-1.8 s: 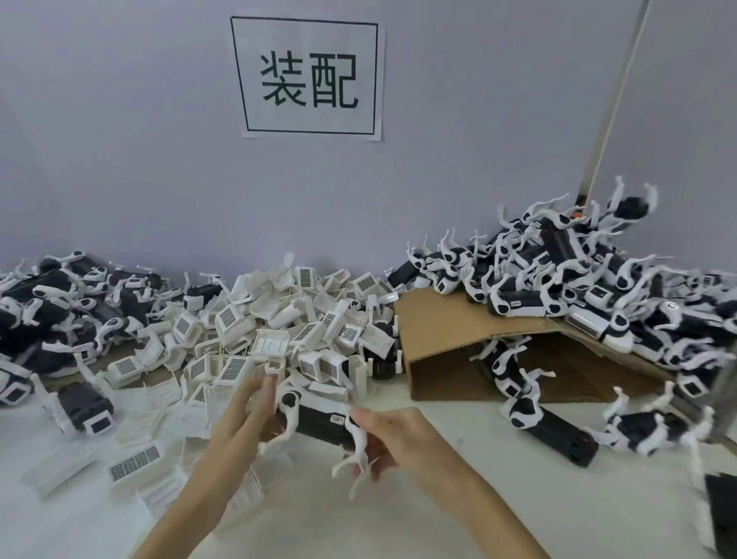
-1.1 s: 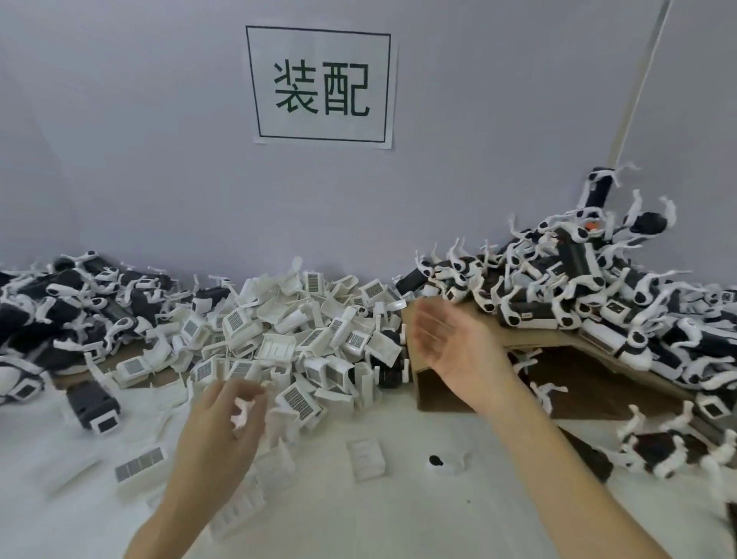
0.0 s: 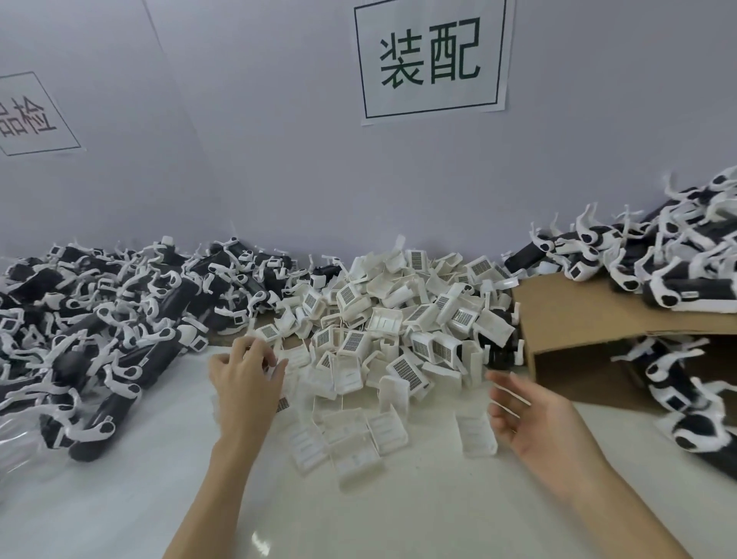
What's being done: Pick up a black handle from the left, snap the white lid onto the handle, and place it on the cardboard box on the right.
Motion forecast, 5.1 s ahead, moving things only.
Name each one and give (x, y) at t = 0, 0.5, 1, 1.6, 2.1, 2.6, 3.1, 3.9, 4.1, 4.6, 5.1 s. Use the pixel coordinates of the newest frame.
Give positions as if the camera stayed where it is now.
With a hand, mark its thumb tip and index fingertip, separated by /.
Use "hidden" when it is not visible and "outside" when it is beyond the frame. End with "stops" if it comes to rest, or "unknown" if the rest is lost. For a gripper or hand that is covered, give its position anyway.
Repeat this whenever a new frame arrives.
black handle with white legs: (260, 367) (441, 372) (448, 380) (443, 373) (461, 391) (445, 386) (454, 388) (478, 373) (449, 388) (434, 366) (418, 384)
left hand: (282, 367)/(270, 370) (412, 362)/(386, 387) (421, 367)/(403, 352) (419, 381)/(408, 338) (463, 428)/(461, 349) (392, 360)/(428, 362) (429, 390)/(417, 348) (375, 345)/(391, 340) (461, 416)/(434, 341) (388, 339)/(402, 345) (385, 347)/(392, 346)
right hand: (501, 375)/(480, 377) (455, 385)/(454, 354) (473, 374)/(459, 373) (466, 397)/(462, 348) (491, 381)/(461, 371) (465, 387)/(460, 377) (474, 365)/(456, 374) (453, 392)/(482, 333) (435, 421)/(447, 346) (451, 390)/(452, 366) (452, 414)/(444, 347)

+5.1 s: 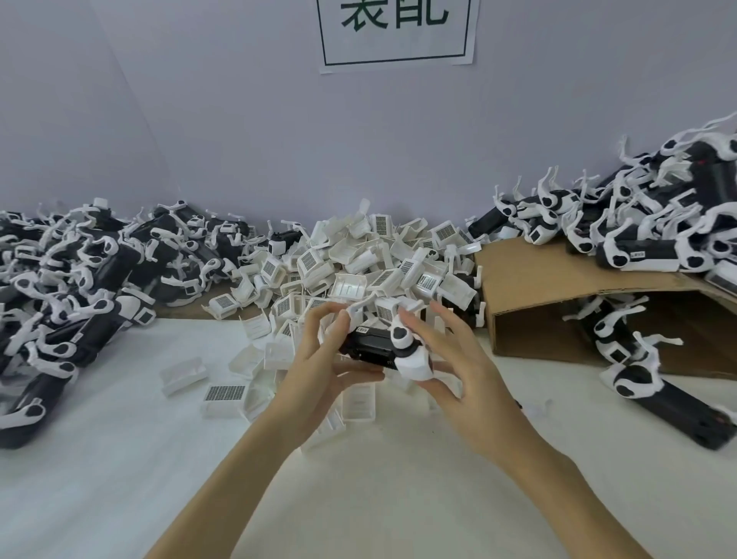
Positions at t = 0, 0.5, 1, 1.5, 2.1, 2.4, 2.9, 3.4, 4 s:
black handle with white legs: (380, 347) (395, 342) (431, 362) (406, 361) (398, 348) (395, 344) (392, 346) (408, 375) (376, 344)
left hand: (346, 312)/(354, 311) (375, 330)/(377, 341) (427, 387)/(407, 345) (397, 347)/(385, 308) (389, 379)/(375, 307) (389, 375)/(369, 304) (386, 373)/(369, 306) (406, 352)/(421, 337) (337, 306)/(356, 316)
right hand: (415, 376)/(407, 310) (417, 353)/(405, 337) (435, 335)/(411, 329) (414, 376)/(405, 345) (409, 384)/(422, 323) (410, 378)/(421, 318) (407, 372)/(422, 310) (407, 384)/(398, 344) (395, 371)/(406, 326)

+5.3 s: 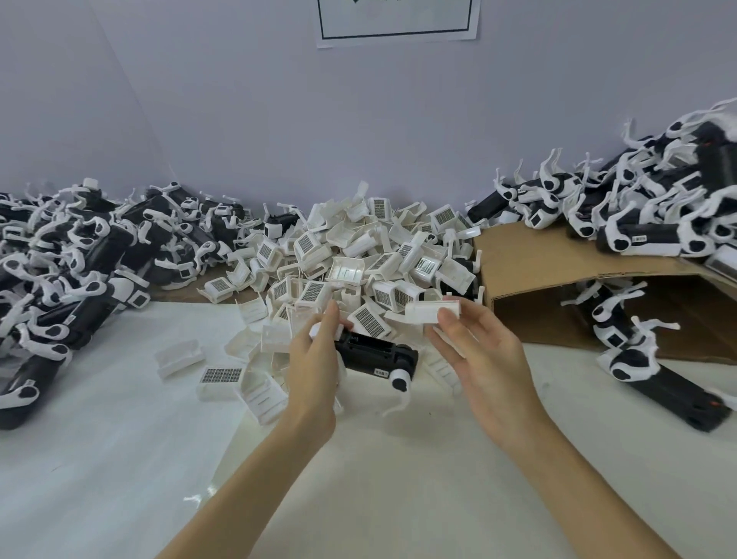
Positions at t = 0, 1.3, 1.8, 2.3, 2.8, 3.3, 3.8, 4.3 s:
black handle with white legs: (372, 355) (408, 338) (402, 340) (407, 341) (401, 344) (401, 332) (399, 343) (393, 360)
white plastic lid: (432, 311) (415, 336) (410, 348) (415, 344) (410, 346) (409, 330) (408, 333) (405, 344)
left hand: (330, 300)/(352, 328) (397, 336)/(388, 304) (397, 356)/(380, 327) (403, 346)/(383, 325) (396, 336)/(384, 325) (390, 317)/(380, 311) (394, 326)/(382, 322) (392, 360)/(401, 350)
right hand: (445, 317)/(441, 302) (409, 352)/(415, 321) (406, 354)/(412, 321) (410, 353)/(420, 328) (398, 361)/(401, 329) (404, 360)/(413, 317) (407, 364)/(406, 323) (409, 354)/(392, 335)

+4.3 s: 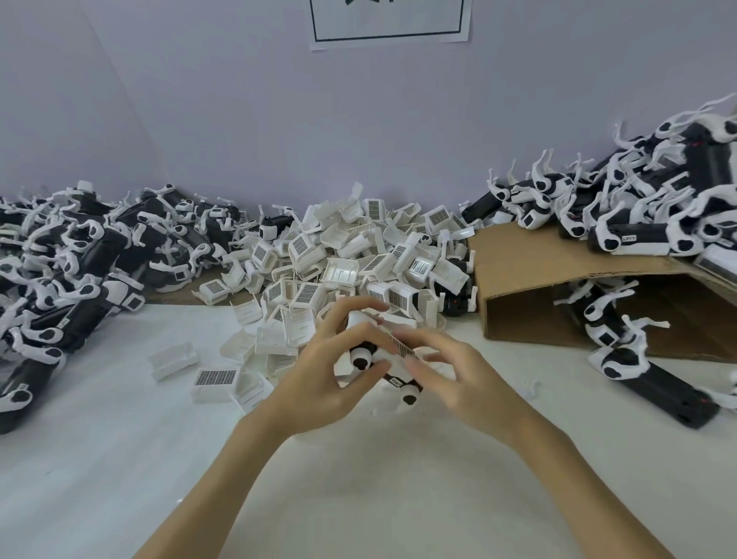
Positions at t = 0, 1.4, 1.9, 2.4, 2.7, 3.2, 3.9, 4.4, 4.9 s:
black handle with white legs: (386, 361) outside hidden hidden hidden hidden hidden hidden hidden
black handle with white legs: (85, 319) (85, 319) (85, 319) (60, 335) (119, 298) (393, 314) (393, 333) (392, 330) (375, 345)
left hand: (384, 361)/(393, 350) (320, 298)/(342, 307) (297, 292)/(300, 303) (107, 307)/(117, 271) (162, 279)/(179, 246) (382, 311)/(352, 291) (371, 313)/(358, 311) (329, 290)/(372, 314) (351, 323)/(355, 305)
right hand: (402, 355)/(385, 336) (537, 124)/(558, 134) (422, 324)/(400, 328) (428, 321)/(406, 324) (424, 323)/(402, 327) (444, 302)/(420, 302) (421, 323)/(409, 316) (417, 355)/(413, 295) (405, 341)/(388, 349)

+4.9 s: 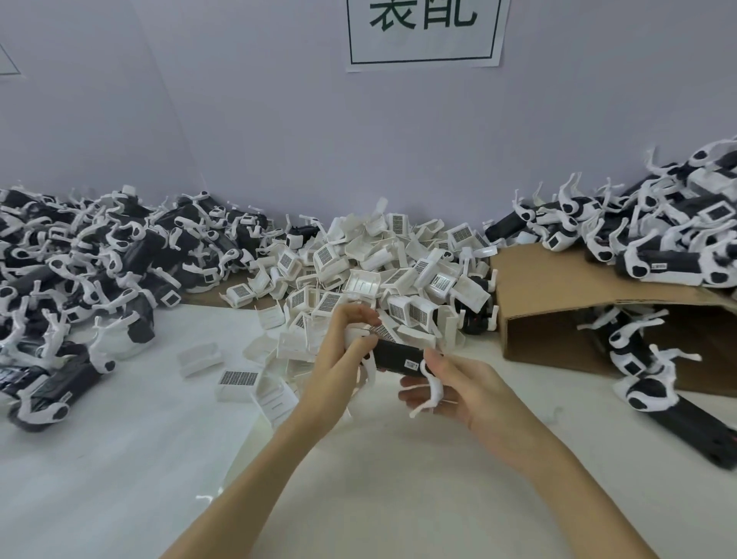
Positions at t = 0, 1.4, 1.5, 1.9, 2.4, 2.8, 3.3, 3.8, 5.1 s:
black handle with white legs: (397, 357) (364, 377) (356, 371) (377, 361) (395, 349) (334, 359) (391, 379) (401, 379) (405, 376)
white plastic lid: (413, 364) (413, 364) (413, 364) hidden hidden hidden (463, 345) (434, 345) (412, 371)
left hand: (372, 334)/(377, 317) (317, 298)/(353, 335) (304, 302)/(341, 332) (331, 296)/(360, 320) (370, 306)/(377, 315) (295, 308)/(314, 339) (374, 318)/(378, 349) (382, 352)/(390, 349) (398, 342)/(397, 344)
right hand: (425, 355)/(407, 363) (355, 423)/(378, 343) (358, 419)/(380, 345) (401, 372)/(402, 356) (416, 347)/(416, 347) (401, 372)/(404, 333) (455, 365)/(462, 333) (428, 358)/(449, 332) (403, 387)/(416, 355)

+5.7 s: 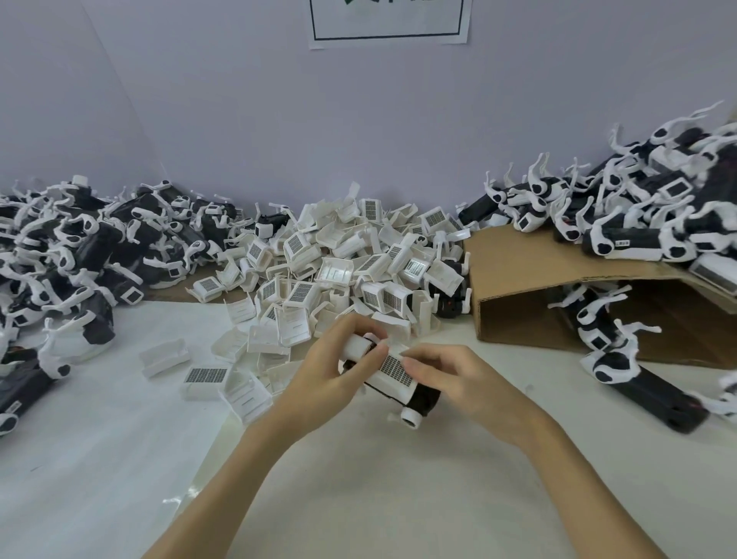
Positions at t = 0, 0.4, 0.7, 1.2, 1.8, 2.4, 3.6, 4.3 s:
black handle with white legs: (390, 376) (381, 343) (385, 344) (380, 349) (384, 337) (391, 345) (417, 322) (384, 343)
white plastic lid: (393, 373) (387, 352) (392, 352) (391, 356) (390, 339) (399, 334) hidden (394, 329)
left hand: (385, 348)/(387, 339) (385, 358)/(373, 322) (386, 352)/(375, 329) (389, 345)/(378, 325) (384, 335)/(374, 325) (384, 335)/(369, 332) (385, 350)/(386, 333) (333, 299)/(381, 318)
right hand: (401, 361)/(386, 365) (391, 361)/(391, 321) (390, 364)/(391, 330) (379, 371)/(384, 321) (388, 354)/(396, 324) (380, 372)/(382, 332) (409, 332)/(428, 296) (379, 351)/(380, 311)

